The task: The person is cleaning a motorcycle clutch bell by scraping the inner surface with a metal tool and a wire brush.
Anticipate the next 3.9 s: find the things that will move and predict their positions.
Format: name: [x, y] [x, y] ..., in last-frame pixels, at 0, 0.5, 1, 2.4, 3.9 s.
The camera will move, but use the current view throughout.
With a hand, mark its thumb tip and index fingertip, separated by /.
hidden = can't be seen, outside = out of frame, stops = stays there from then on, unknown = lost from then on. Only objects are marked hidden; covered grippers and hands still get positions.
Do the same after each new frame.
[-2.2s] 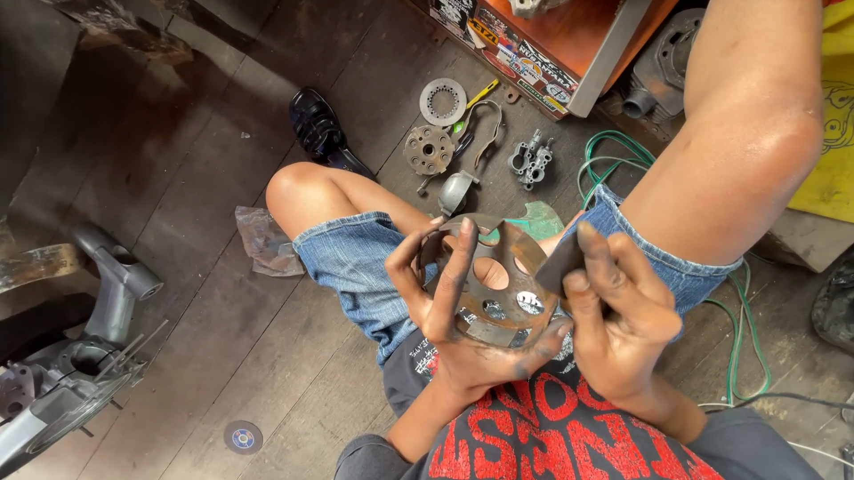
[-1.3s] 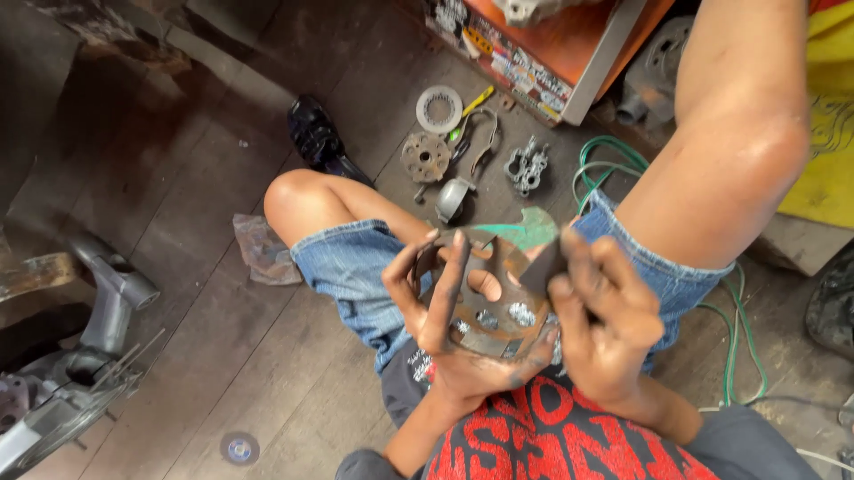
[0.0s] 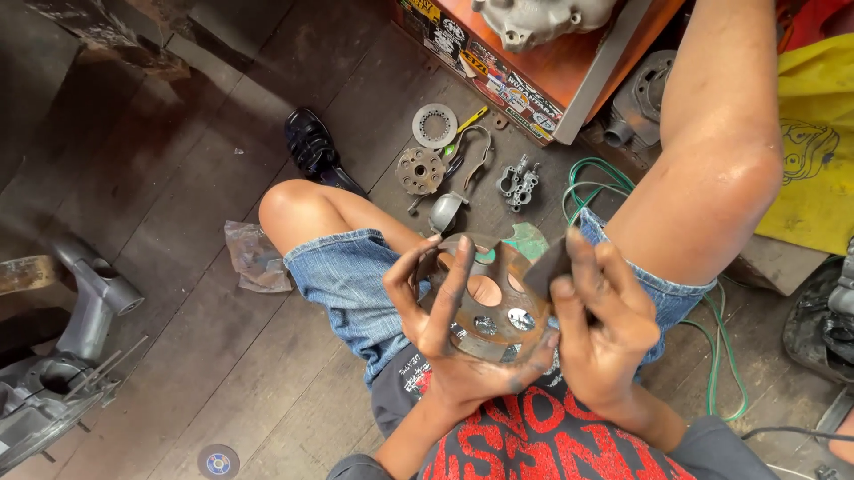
rusty perforated clutch bell: [486, 301] [483, 297] [476, 293] [478, 288] [498, 326]
metal scraper with pale handle: [550, 273] [548, 267] [536, 257] [540, 279] [578, 257]
left hand: [553, 333]/[466, 240] [550, 330]/[468, 235] [545, 322]/[452, 230] [541, 316]/[458, 226] [519, 416]/[495, 255]
right hand: [557, 280]/[565, 239] [554, 276]/[563, 233] [544, 263]/[549, 219] [546, 286]/[550, 248] [583, 260]/[575, 216]

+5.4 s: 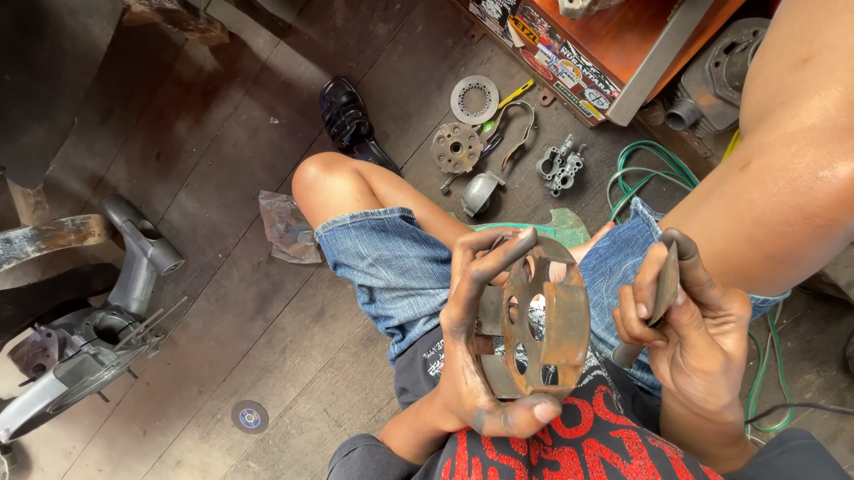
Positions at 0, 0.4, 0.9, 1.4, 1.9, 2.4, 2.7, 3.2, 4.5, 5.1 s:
rusty perforated clutch bell: [536, 324] [577, 343] [597, 360] [596, 365] [595, 370] [591, 376] [591, 378] [595, 377] [552, 362] [532, 358]
metal scraper with pale handle: [663, 288] [685, 293] [719, 311] [715, 310] [713, 310] [704, 309] [703, 311] [700, 311] [715, 388] [686, 380]
left hand: [553, 406]/[530, 234] [541, 400]/[616, 269] [544, 403]/[643, 295] [547, 420]/[645, 300] [552, 428]/[644, 302] [552, 433]/[642, 306] [552, 439]/[642, 307] [551, 435]/[644, 309] [605, 467]/[584, 306] [596, 450]/[550, 308]
right hand: [675, 298]/[674, 239] [690, 305]/[690, 243] [723, 324]/[724, 266] [713, 318]/[717, 263] [715, 322]/[724, 272] [701, 322]/[705, 260] [704, 322]/[704, 259] [698, 318]/[700, 260] [656, 408]/[689, 396] [639, 391]/[644, 397]

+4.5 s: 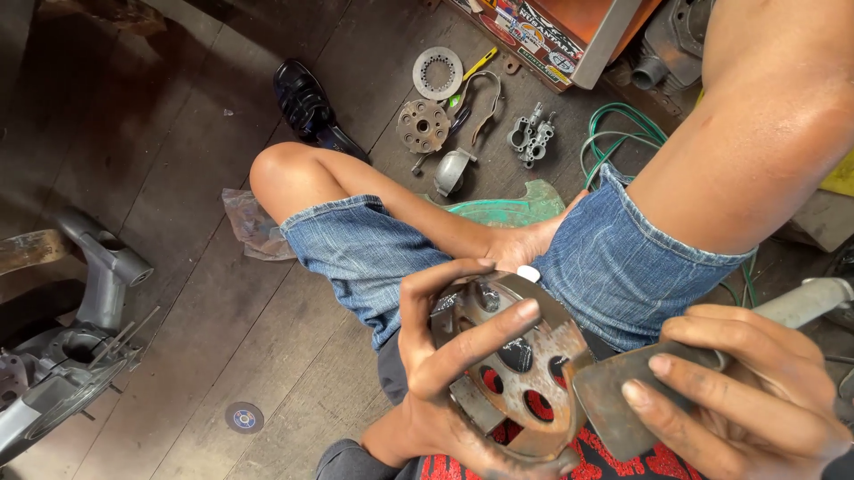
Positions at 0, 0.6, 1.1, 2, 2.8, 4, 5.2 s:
rusty perforated clutch bell: [510, 365] [492, 360] [485, 349] [502, 358] [523, 368] [503, 367] [504, 366]
metal scraper with pale handle: [683, 367] [655, 360] [652, 357] [646, 365] [655, 367] [643, 377] [646, 378]
left hand: [571, 469]/[537, 305] [563, 448]/[506, 307] [559, 432]/[495, 285] [576, 426]/[516, 302] [590, 447]/[538, 316] [586, 447]/[521, 313] [583, 443]/[514, 316]
right hand: [628, 390]/[657, 378] [609, 374]/[613, 383] [617, 369]/[619, 374] [625, 381]/[623, 377] [637, 385]/[641, 373] [623, 395]/[620, 395] [607, 393]/[620, 386]

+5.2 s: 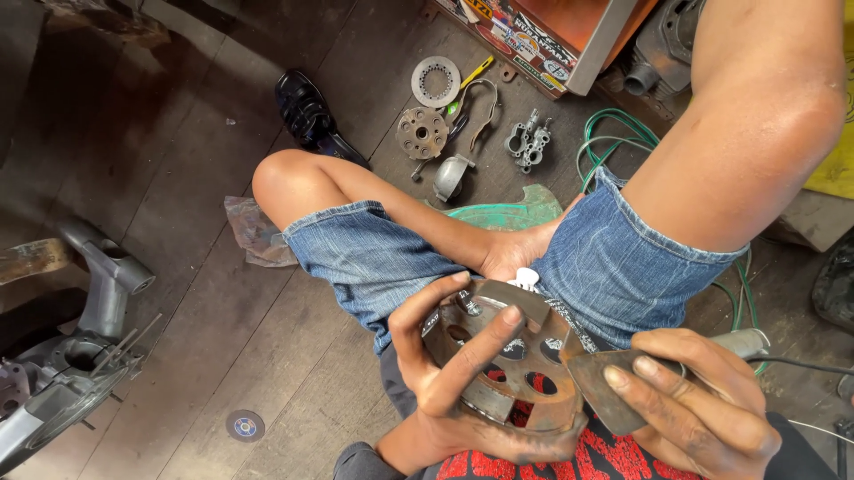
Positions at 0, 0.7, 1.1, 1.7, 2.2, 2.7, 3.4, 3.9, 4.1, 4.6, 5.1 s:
rusty perforated clutch bell: [506, 360] [503, 351] [504, 359] [513, 362] [511, 367] [499, 362] [541, 388] [540, 385] [540, 384] [536, 379] [528, 381]
metal scraper with pale handle: [645, 372] [646, 385] [648, 374] [654, 373] [652, 372] [649, 374] [652, 370] [628, 369] [619, 373] [614, 363] [638, 369]
left hand: [585, 435]/[515, 311] [575, 434]/[506, 296] [580, 455]/[511, 307] [589, 445]/[524, 312] [584, 434]/[524, 313] [574, 454]/[507, 308] outside/[566, 328] outside/[566, 326] outside/[567, 328] [573, 479]/[560, 320] outside/[547, 323]
right hand: [607, 388]/[620, 380] [611, 405]/[619, 398] [619, 391]/[625, 383] [628, 377]/[626, 372] [632, 382]/[625, 374] [632, 383]/[616, 379] [636, 357]/[648, 352] [597, 410]/[635, 332] [597, 427]/[618, 340] [591, 409]/[613, 331] [619, 389]/[650, 326]

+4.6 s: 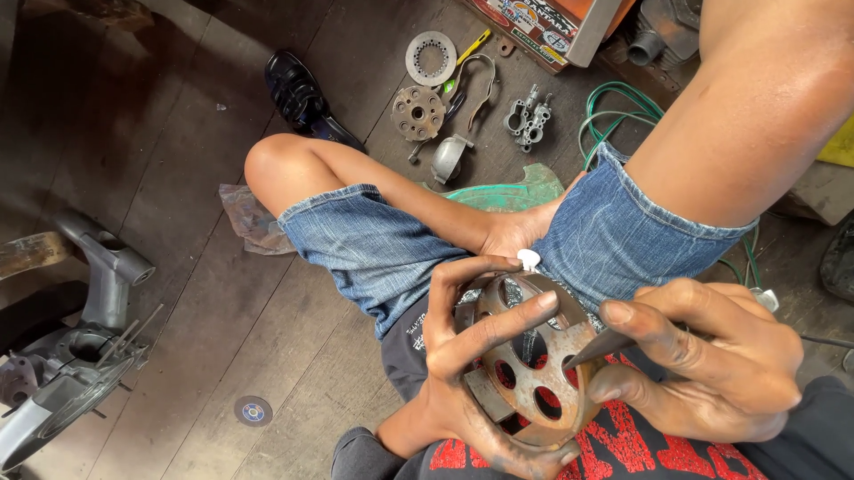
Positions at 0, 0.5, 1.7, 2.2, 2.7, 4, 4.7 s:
rusty perforated clutch bell: [528, 359] [520, 361] [499, 324] [493, 321] [475, 316] [498, 306] [487, 304]
metal scraper with pale handle: [610, 341] [635, 347] [645, 345] [659, 360] [650, 328] [656, 317] [643, 306]
left hand: [566, 458]/[552, 299] [559, 463]/[540, 302] [535, 394]/[521, 249] [551, 377]/[501, 242] [559, 360]/[463, 252] [578, 333]/[495, 240] [569, 347]/[474, 249]
right hand: [587, 388]/[608, 310] [616, 368]/[646, 304] [597, 368]/[618, 361] [594, 376]/[593, 385] [576, 365]/[573, 377] [585, 343]/[594, 344] [576, 337]/[566, 337]

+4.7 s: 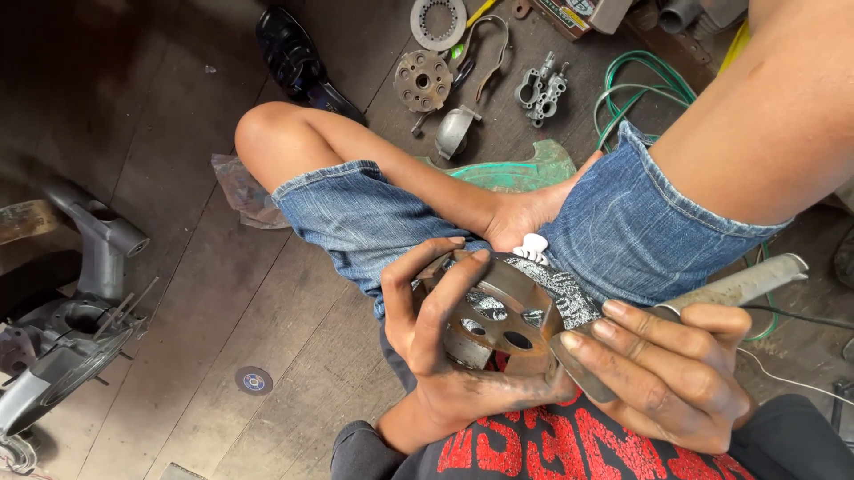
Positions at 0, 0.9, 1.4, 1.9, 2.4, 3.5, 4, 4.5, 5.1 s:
rusty perforated clutch bell: [494, 317] [515, 325] [525, 329] [512, 328] [510, 323] [498, 328] [501, 320] [520, 319] [527, 327]
metal scraper with pale handle: [660, 317] [675, 320] [678, 319] [672, 324] [669, 320] [653, 316] [660, 317] [690, 334] [698, 333]
left hand: [581, 364]/[481, 258] [610, 377]/[517, 258] [603, 372]/[533, 263] [604, 383]/[508, 258] [599, 370]/[507, 255] [587, 374]/[485, 258] [580, 356]/[491, 254] [597, 363]/[511, 255] [613, 386]/[520, 259]
right hand: [586, 345]/[576, 347] [609, 345]/[605, 342] [614, 339]/[617, 340] [600, 350]/[598, 347] [596, 340]/[594, 338] [574, 341]/[574, 339] [584, 332]/[584, 335] [605, 342]/[604, 347] [614, 344]/[613, 345]

